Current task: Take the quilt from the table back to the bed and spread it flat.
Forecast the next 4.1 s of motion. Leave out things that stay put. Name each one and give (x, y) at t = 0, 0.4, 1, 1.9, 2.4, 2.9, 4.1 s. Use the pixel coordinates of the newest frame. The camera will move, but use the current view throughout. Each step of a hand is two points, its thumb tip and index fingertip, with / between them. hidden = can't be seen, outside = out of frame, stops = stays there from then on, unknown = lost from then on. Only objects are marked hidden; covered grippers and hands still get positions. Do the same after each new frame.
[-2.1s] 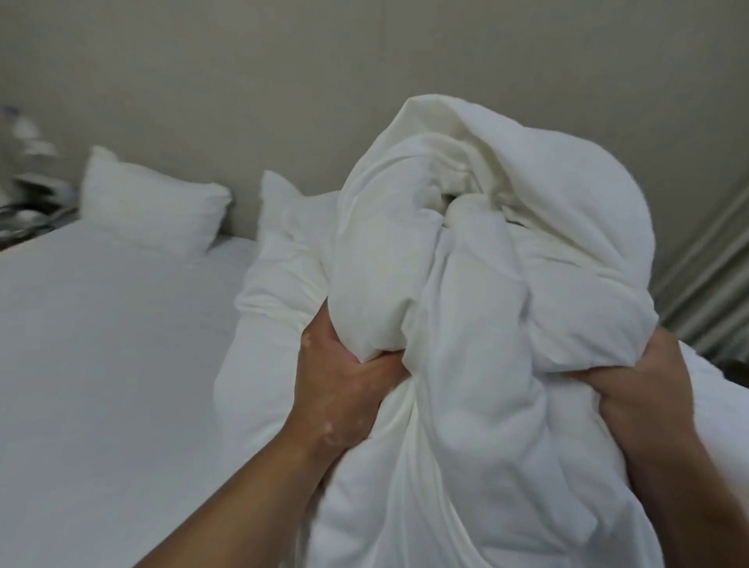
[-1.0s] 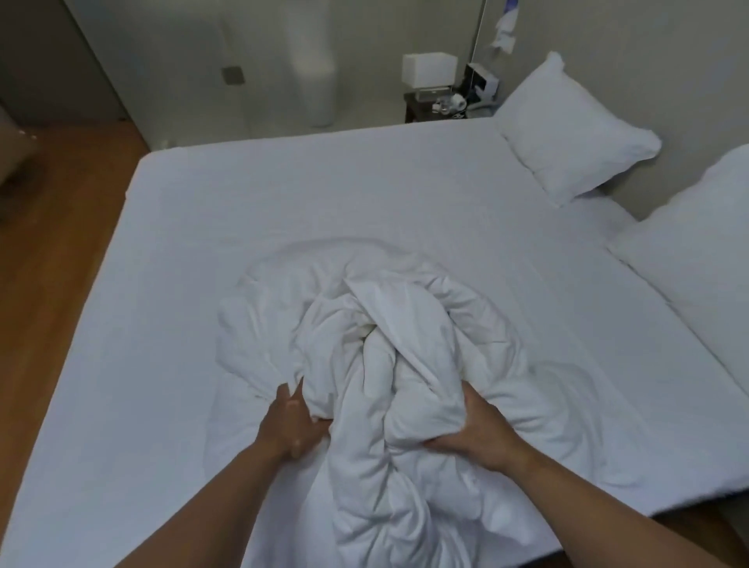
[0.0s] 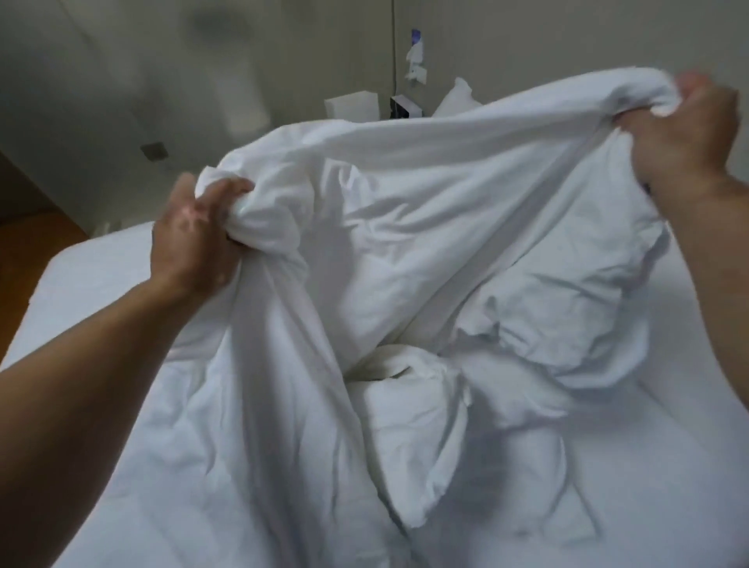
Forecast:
white quilt: (374, 316) (412, 407) (405, 431) outside (294, 549) outside outside
left hand: (236, 228)/(243, 186) (383, 398)/(379, 339) outside outside outside outside outside
right hand: (617, 106)/(643, 105) (556, 373)/(581, 336) (715, 481)/(739, 478) outside outside outside outside

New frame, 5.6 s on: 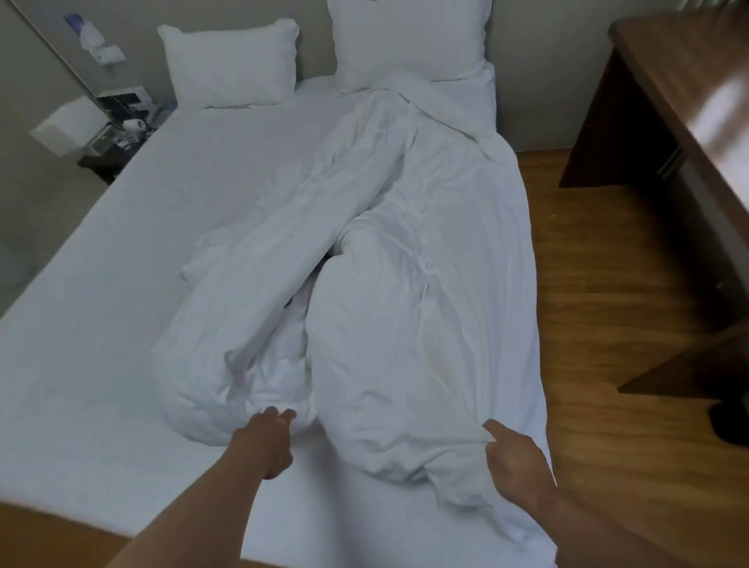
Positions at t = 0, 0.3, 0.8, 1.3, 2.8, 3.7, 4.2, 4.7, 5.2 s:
white quilt: (369, 293) (350, 290) (308, 283) (291, 327) (190, 352) (70, 325) (176, 321) (116, 332) outside
left hand: (288, 450)/(292, 409) (288, 441)/(288, 384) (214, 389)/(238, 382) unknown
right hand: (499, 446)/(481, 440) (362, 456)/(381, 399) (350, 415)/(358, 398) (404, 527)/(402, 498) (115, 536)/(147, 517) (47, 431)/(77, 419) (116, 431)/(136, 441) (45, 472)/(58, 467) outside

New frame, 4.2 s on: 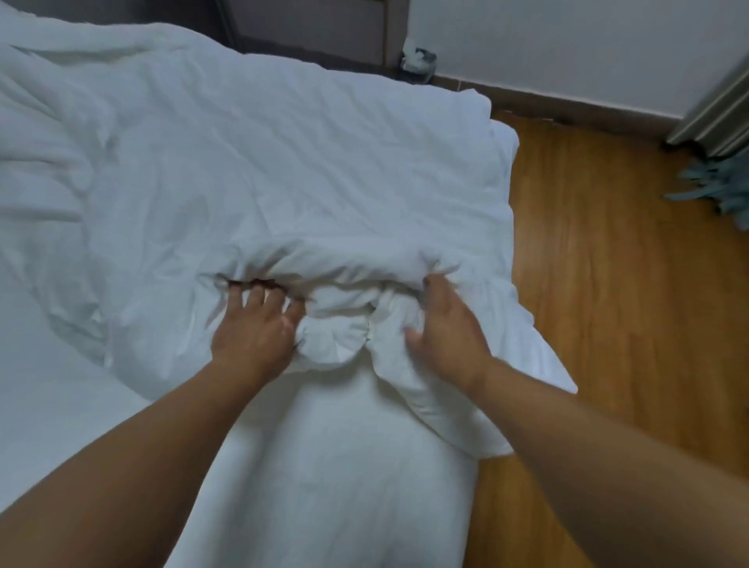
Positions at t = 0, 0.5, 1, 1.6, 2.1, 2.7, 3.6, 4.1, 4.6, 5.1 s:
white quilt: (293, 199) (289, 248) (311, 368) (329, 268) (334, 313) outside (220, 507) outside outside outside
left hand: (284, 344)/(290, 307) (220, 470)/(261, 447) (116, 422)/(199, 369) (280, 423)/(309, 348) (260, 465)/(292, 390) outside outside outside outside outside
right hand: (404, 331)/(425, 284) (439, 466)/(429, 463) outside/(526, 566) (374, 522)/(395, 436) (410, 566)/(388, 543) outside outside outside outside outside

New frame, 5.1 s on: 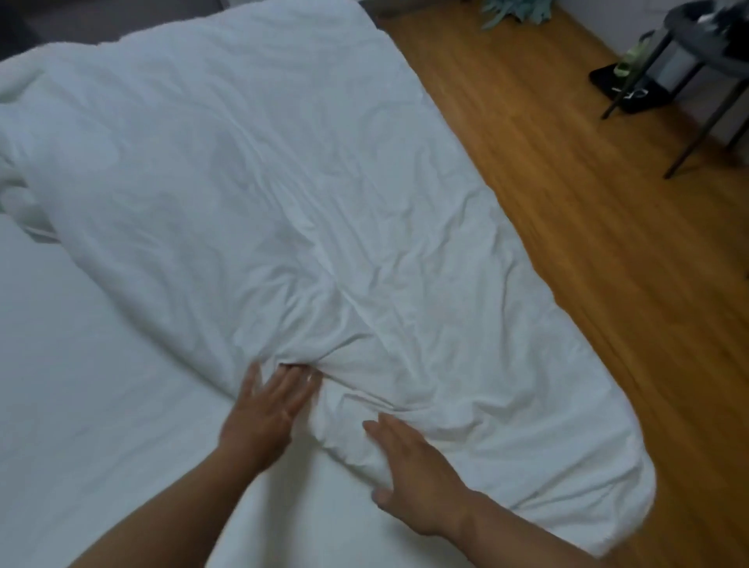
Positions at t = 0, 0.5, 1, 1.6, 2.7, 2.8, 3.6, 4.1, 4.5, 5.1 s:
white quilt: (298, 228) (278, 225) (283, 179) (283, 115) (256, 222) (222, 247) (115, 306) (124, 248) (120, 248) outside
left hand: (278, 446)/(306, 389) (318, 375)/(325, 367) (287, 324)/(298, 266) (334, 173)/(321, 143) (147, 332)/(183, 335) (90, 372)/(128, 380) outside (44, 366)/(72, 382) (38, 379)/(50, 378) outside
right hand: (371, 486)/(369, 411) (404, 417)/(394, 396) (485, 289)/(485, 297) (439, 193)/(449, 180) (253, 415)/(274, 425) (204, 469)/(228, 477) outside/(27, 474) (187, 349)/(197, 338) (172, 370)/(186, 360) outside

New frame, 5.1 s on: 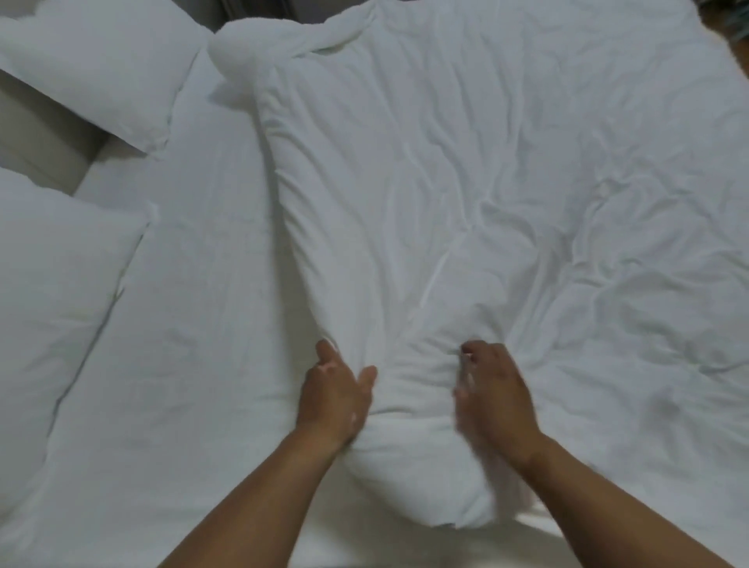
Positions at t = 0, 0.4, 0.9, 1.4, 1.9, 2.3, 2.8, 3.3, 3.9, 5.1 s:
white quilt: (497, 234) (475, 221) (510, 207) (513, 217) (372, 258) (353, 278) (277, 303) (274, 307) (261, 316) (375, 390)
left hand: (372, 366)/(328, 355) (367, 379)/(367, 356) (434, 305)/(398, 324) (425, 331)/(390, 326) (186, 433)/(151, 398) (187, 436)/(159, 415) (92, 439)/(86, 438) (55, 558)/(86, 489) (7, 453)/outside outside
right hand: (463, 380)/(464, 358) (403, 399)/(407, 382) (506, 326)/(527, 334) (499, 341)/(515, 339) (334, 414)/(334, 395) (259, 500)/(269, 454) (237, 455)/(262, 440) (277, 418)/(304, 422) (224, 419)/(249, 394) outside

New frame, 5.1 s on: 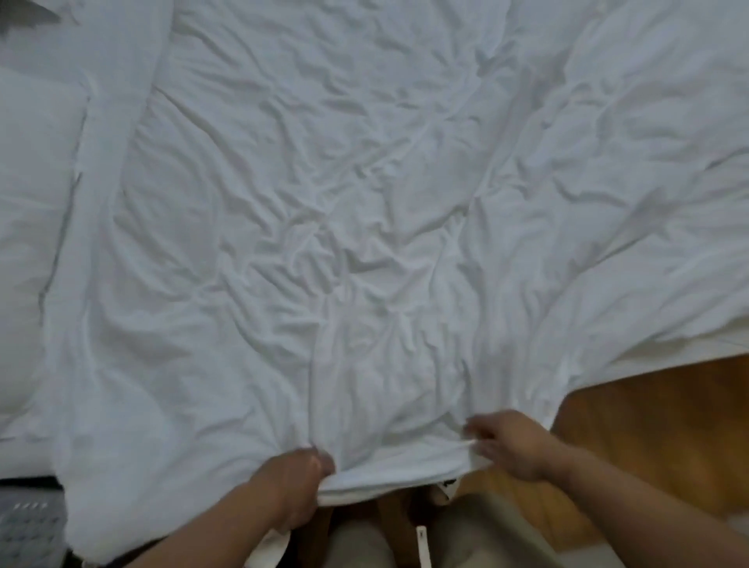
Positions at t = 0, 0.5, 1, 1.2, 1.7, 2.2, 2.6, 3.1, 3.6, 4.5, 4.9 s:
white quilt: (392, 223) (507, 170) (651, 154) (678, 145) outside outside outside outside (594, 181) (312, 227) (212, 328)
left hand: (322, 493)/(338, 465) (465, 381)/(452, 318) (643, 324)/(637, 276) (714, 302)/(696, 258) outside outside outside outside (566, 312)/(549, 294) (239, 447)/(209, 452) (164, 454)/(140, 469)
right hand: (474, 440)/(464, 428) (605, 314)/(613, 315) outside outside outside outside outside outside (655, 310)/(635, 287) (363, 351)/(332, 330) (115, 391)/(31, 387)

